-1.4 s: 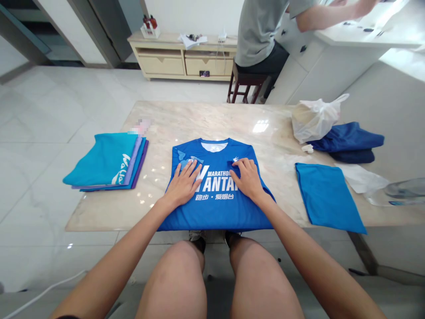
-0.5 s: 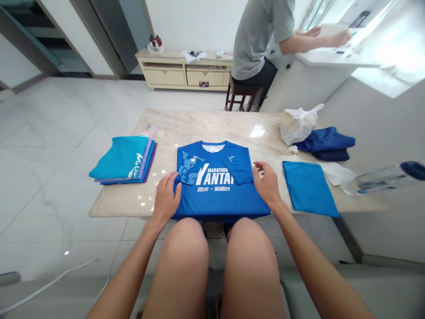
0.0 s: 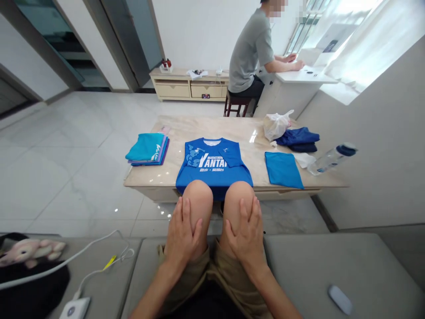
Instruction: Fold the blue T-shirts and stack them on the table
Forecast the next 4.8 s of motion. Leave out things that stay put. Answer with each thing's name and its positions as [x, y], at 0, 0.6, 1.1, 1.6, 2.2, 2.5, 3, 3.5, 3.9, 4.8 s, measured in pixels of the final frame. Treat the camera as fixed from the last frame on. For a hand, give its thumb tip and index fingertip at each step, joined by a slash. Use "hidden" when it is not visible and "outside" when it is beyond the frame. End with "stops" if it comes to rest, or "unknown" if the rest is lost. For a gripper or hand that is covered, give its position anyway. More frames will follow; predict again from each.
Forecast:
left hand: [199, 219]/[188, 198] [182, 223]/[171, 203] [190, 227]/[180, 204] [183, 170]/[181, 169] [192, 145]/[187, 140] [195, 147]/[190, 145] [193, 151]/[191, 149] [191, 121]/[190, 121] [181, 153]/[181, 154] [171, 175]/[182, 173]
right hand: [230, 220]/[244, 199] [231, 220]/[240, 201] [235, 216]/[234, 201] [240, 178]/[239, 174] [235, 145]/[237, 142] [231, 147]/[235, 144] [234, 151]/[234, 149] [234, 124]/[233, 124] [242, 155]/[237, 153] [248, 175]/[240, 171]

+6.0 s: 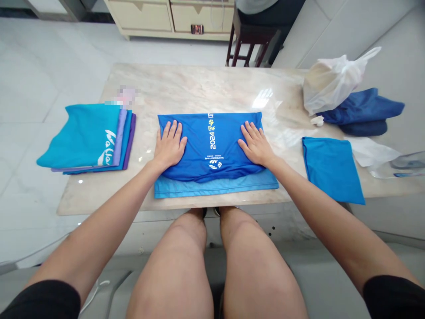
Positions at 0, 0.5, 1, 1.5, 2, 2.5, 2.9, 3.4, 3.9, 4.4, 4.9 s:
left hand: [186, 136]/[182, 122] [192, 185]/[194, 180] [197, 177]/[196, 177] [196, 175]/[198, 168] [189, 174]/[186, 157] [157, 168]/[157, 167] [161, 167]/[159, 169] [158, 165]/[158, 166] [162, 165]/[162, 167] [165, 168]/[163, 170] [155, 175]/[156, 172]
right hand: [239, 142]/[240, 123] [240, 183]/[236, 180] [232, 176]/[231, 177] [242, 170]/[235, 166] [241, 175]/[239, 159] [281, 163]/[278, 155] [277, 164]/[275, 157] [277, 164]/[275, 158] [277, 165]/[275, 158] [276, 164]/[274, 166] [267, 165]/[268, 169]

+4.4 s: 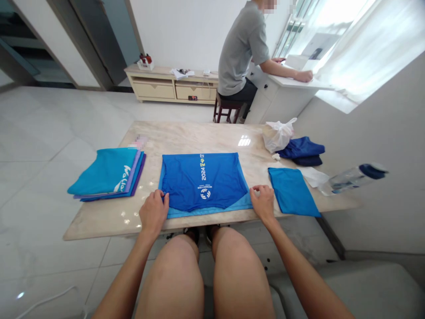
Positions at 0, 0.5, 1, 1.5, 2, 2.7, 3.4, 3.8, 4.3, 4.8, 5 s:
left hand: [167, 194]/[164, 197] [159, 200]/[159, 198] [176, 193]/[175, 182] [184, 174]/[183, 164] [180, 160]/[175, 152] [155, 201]/[160, 193] stops
right hand: [252, 189]/[252, 191] [246, 191]/[248, 194] [237, 185]/[235, 177] [230, 171]/[228, 162] [233, 159]/[239, 154] [256, 194]/[255, 185] stops

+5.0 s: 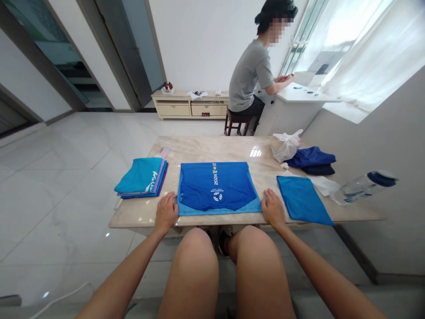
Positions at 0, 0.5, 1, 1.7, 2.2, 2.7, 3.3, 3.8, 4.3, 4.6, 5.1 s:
blue Yantai Marathon T-shirt: [217, 187] [217, 187] [217, 187] [217, 187] [217, 187] [214, 186] [221, 195] [222, 194] [207, 194] [209, 195] [210, 197]
left hand: [173, 202]/[177, 195] [174, 203]/[177, 195] [174, 203]/[177, 195] [174, 203]/[177, 195] [185, 200]/[186, 194] [260, 198]/[253, 191] [263, 206]/[261, 209] [262, 206]/[259, 206] [208, 201]/[209, 199] [191, 203]/[193, 199] [195, 202]/[194, 208]
right hand: [263, 199]/[262, 191] [263, 199]/[262, 190] [263, 199]/[263, 190] [263, 199]/[263, 190] [268, 199]/[262, 192] [276, 200]/[270, 196] [256, 179]/[259, 184] [256, 172]/[256, 176] unknown

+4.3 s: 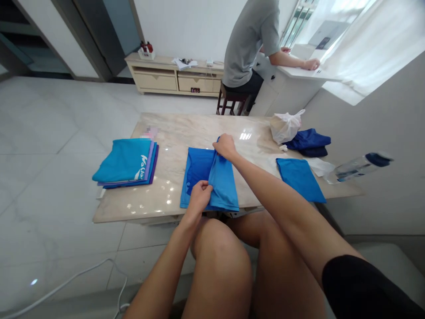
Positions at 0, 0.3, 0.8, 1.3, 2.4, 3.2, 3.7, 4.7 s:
blue Yantai Marathon T-shirt: [210, 180] [209, 180] [210, 181] [209, 181] [203, 178] [201, 174] stops
left hand: [212, 187]/[213, 185] [191, 189]/[193, 185] [196, 188]/[194, 194] [194, 189]/[194, 195] [185, 171]/[180, 170] [179, 185]/[179, 189] [175, 182]/[173, 188] [189, 169]/[186, 157]

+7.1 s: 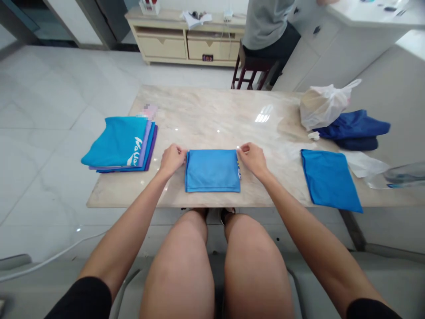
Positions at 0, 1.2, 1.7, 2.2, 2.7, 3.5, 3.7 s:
blue Yantai Marathon T-shirt: [212, 170] [215, 166] [215, 163] [208, 164] [204, 167] [149, 209] [100, 163]
left hand: [187, 147]/[185, 152] [188, 168]/[185, 170] [210, 159]/[210, 146] [195, 173]/[192, 172] [206, 187]/[209, 192] [118, 190]/[111, 193] [50, 139]/[35, 144]
right hand: [240, 145]/[241, 148] [239, 158]/[240, 159] [219, 165]/[221, 151] [233, 161]/[235, 159] [216, 173]/[217, 179] [165, 187]/[159, 205] [110, 140]/[101, 154]

